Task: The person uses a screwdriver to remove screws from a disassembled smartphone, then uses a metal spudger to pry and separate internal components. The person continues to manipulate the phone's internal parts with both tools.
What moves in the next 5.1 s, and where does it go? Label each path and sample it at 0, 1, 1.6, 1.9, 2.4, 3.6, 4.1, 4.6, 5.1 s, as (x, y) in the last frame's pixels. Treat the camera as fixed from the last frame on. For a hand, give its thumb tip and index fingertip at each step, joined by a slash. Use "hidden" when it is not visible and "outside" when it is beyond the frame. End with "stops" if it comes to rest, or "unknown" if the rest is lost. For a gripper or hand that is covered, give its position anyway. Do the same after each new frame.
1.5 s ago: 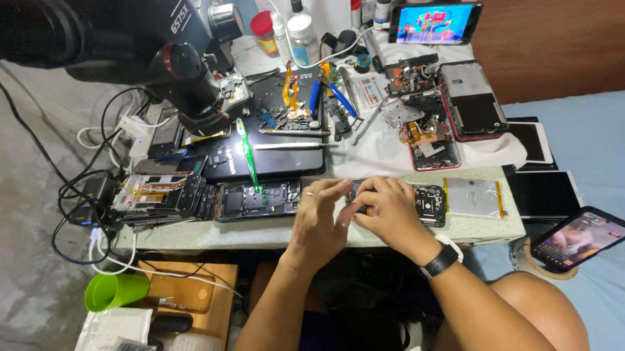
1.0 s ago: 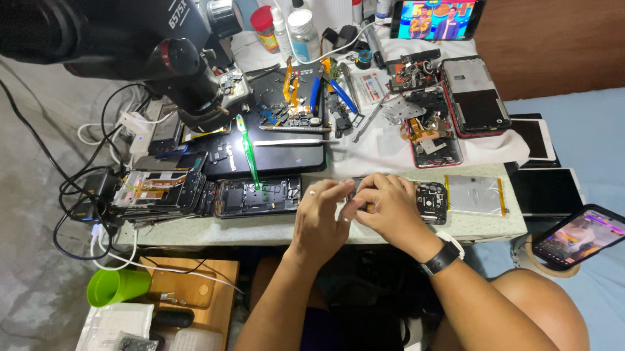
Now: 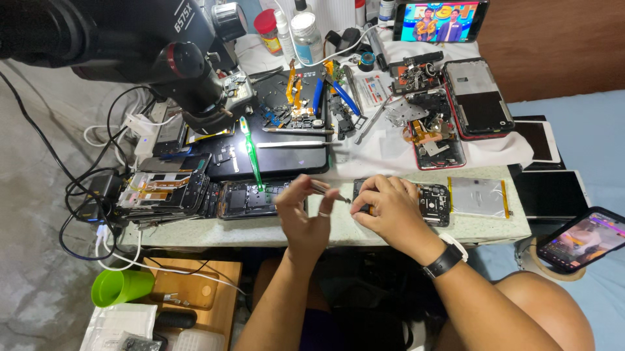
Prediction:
red-capped precision screwdriver: (327, 191) (315, 185) (316, 185) (315, 187) (326, 186) (328, 184) (323, 181) (330, 186) (331, 188)
left hand: (335, 194)/(304, 180) (321, 188)/(290, 178) (323, 186)/(291, 175) (325, 184)/(292, 172) (332, 187)/(302, 175) (337, 188)/(304, 175) (334, 188)/(306, 175) (339, 191)/(317, 175) (339, 190)/(315, 178)
right hand: (355, 217)/(358, 213) (356, 207)/(354, 205) (349, 195)/(351, 192) (344, 236)/(366, 223) (325, 314)/(344, 295) (340, 299)/(346, 269) (375, 228)/(376, 209) (378, 218)/(380, 190) (380, 220)/(374, 178)

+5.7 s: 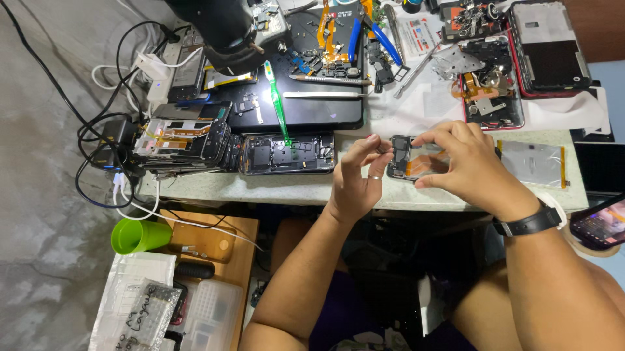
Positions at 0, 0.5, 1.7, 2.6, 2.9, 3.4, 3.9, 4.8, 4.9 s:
red-capped precision screwdriver: (382, 150) (395, 147) (413, 153) (404, 144) (411, 148) (408, 147) (411, 145) (412, 148) (407, 142)
opened smartphone with orange flex cables: (439, 160) (440, 163) (448, 165) (452, 162) (452, 165) (449, 163) (454, 162) (451, 164) (449, 164)
left hand: (391, 156)/(374, 138) (398, 158)/(394, 131) (400, 158)/(413, 133) (399, 154)/(401, 124) (404, 157)/(414, 132) (403, 157)/(408, 128) (407, 158)/(410, 130) (418, 154)/(415, 129) (411, 155)/(410, 127)
right hand: (419, 188)/(419, 145) (417, 189)/(417, 149) (399, 171)/(403, 157) (409, 177)/(408, 163) (417, 174)/(409, 159) (407, 175)/(408, 164) (410, 170)/(406, 163) (407, 172)/(406, 162) (405, 170)/(410, 155)

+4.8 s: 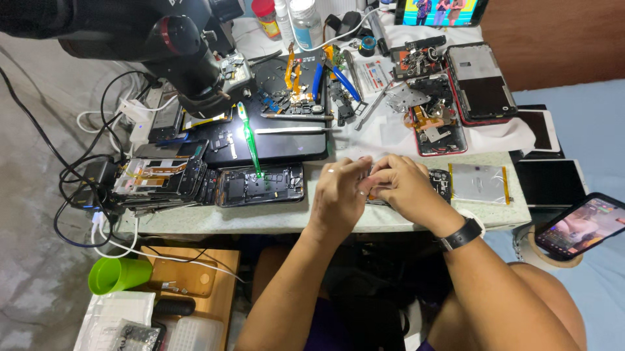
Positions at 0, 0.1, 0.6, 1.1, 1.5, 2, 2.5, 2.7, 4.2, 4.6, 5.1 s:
red-capped precision screwdriver: (368, 174) (363, 168) (365, 169) (368, 171) (362, 172) (367, 177) (369, 172) (358, 169) (331, 168) (333, 168) (315, 168)
left hand: (375, 178)/(367, 157) (369, 180)/(362, 155) (371, 182)/(371, 160) (365, 177)/(364, 153) (370, 179)/(361, 155) (369, 180)/(369, 159) (366, 187)/(370, 157) (370, 179)/(357, 150) (337, 172)/(304, 152) (339, 173)/(306, 152) (325, 172)/(288, 162)
right hand: (373, 195)/(371, 185) (371, 193)/(375, 179) (370, 194)/(370, 188) (369, 194)/(372, 184) (368, 197)/(368, 189) (369, 194)/(371, 183) (368, 196)/(370, 187) (365, 196)/(367, 184) (365, 178)/(363, 177) (366, 182)/(364, 175) (389, 215)/(389, 167)

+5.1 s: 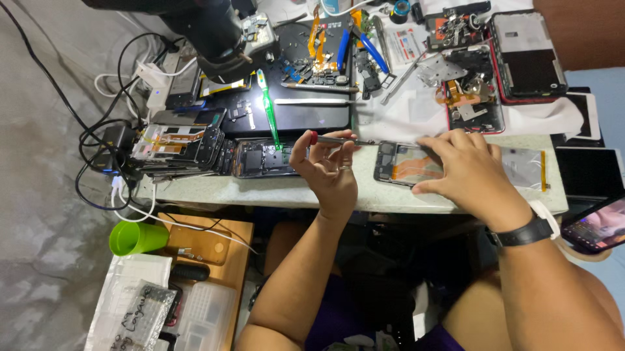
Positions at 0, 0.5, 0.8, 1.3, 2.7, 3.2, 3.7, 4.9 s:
red-capped precision screwdriver: (342, 140) (339, 143) (343, 147) (351, 146) (357, 148) (365, 149) (368, 150) (372, 150)
opened smartphone with orange flex cables: (428, 167) (442, 179) (448, 171) (458, 158) (456, 159) (456, 160) (446, 165) (444, 165)
left hand: (351, 145)/(314, 132) (348, 149)/(310, 136) (351, 152)/(312, 139) (356, 154)/(320, 137) (364, 156)/(326, 139) (368, 158)/(336, 141) (365, 160)/(340, 150) (370, 158)/(347, 149)
right hand: (416, 195)/(420, 143) (424, 199)/(437, 150) (428, 188)/(443, 141) (445, 177)/(464, 132) (446, 183)/(465, 137) (443, 186)/(460, 140) (434, 187)/(447, 141) (435, 187)/(438, 140)

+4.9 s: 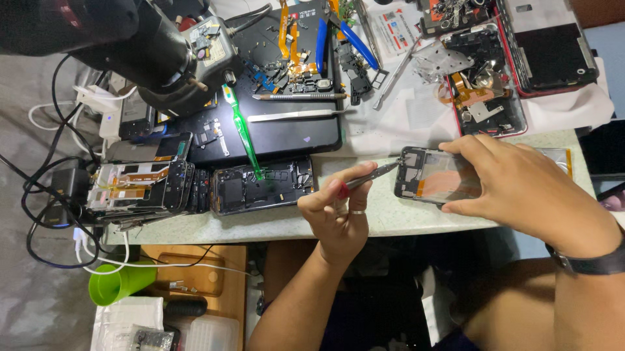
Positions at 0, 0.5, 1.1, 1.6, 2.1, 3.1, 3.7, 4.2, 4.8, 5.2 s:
red-capped precision screwdriver: (369, 177) (370, 182) (368, 184) (358, 184) (370, 185) (365, 188) (365, 185) (366, 185) (372, 185) (372, 185)
left hand: (368, 185)/(338, 184) (377, 187)/(349, 178) (371, 185)/(345, 177) (359, 181)/(331, 170) (373, 188)/(348, 175) (370, 187)/(344, 182) (370, 184)/(344, 179) (371, 185)/(347, 176) (377, 188)/(356, 178) (375, 186)/(352, 182)
right hand: (449, 206)/(450, 146) (441, 201)/(444, 141) (437, 208)/(440, 145) (438, 209)/(442, 148) (436, 210)/(441, 149) (438, 210)/(441, 149) (436, 210)/(440, 149) (437, 212)/(439, 149) stops

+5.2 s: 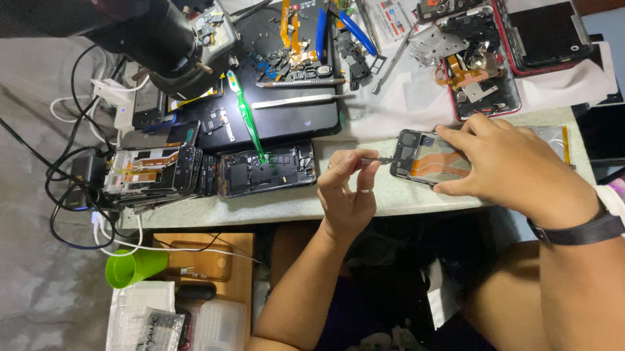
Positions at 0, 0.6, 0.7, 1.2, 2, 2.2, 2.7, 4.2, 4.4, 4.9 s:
red-capped precision screwdriver: (373, 160) (348, 156) (357, 151) (380, 142) (442, 101) (452, 105) (450, 115) (403, 141) stops
opened smartphone with orange flex cables: (452, 163) (426, 165) (422, 170) (422, 170) (422, 170) (422, 170) (422, 170) (413, 167) stops
flat silver metal spudger: (300, 100) (300, 100) (300, 100) (300, 100) (333, 83) (381, 143) (384, 173) (357, 207) stops
left hand: (376, 162)/(354, 156) (353, 160)/(323, 156) (352, 157)/(331, 150) (355, 157)/(334, 144) (316, 111)/(321, 94) (366, 162)/(369, 148) (373, 181)/(377, 173) (346, 231)/(354, 218) (346, 230)/(355, 216) (342, 236)/(356, 219)
right hand: (442, 190)/(442, 130) (419, 196)/(412, 137) (408, 191)/(407, 136) (401, 153)/(387, 133) (420, 114)/(420, 114) (417, 125)/(406, 118) (423, 137)/(418, 145) (401, 159)/(402, 138) stops

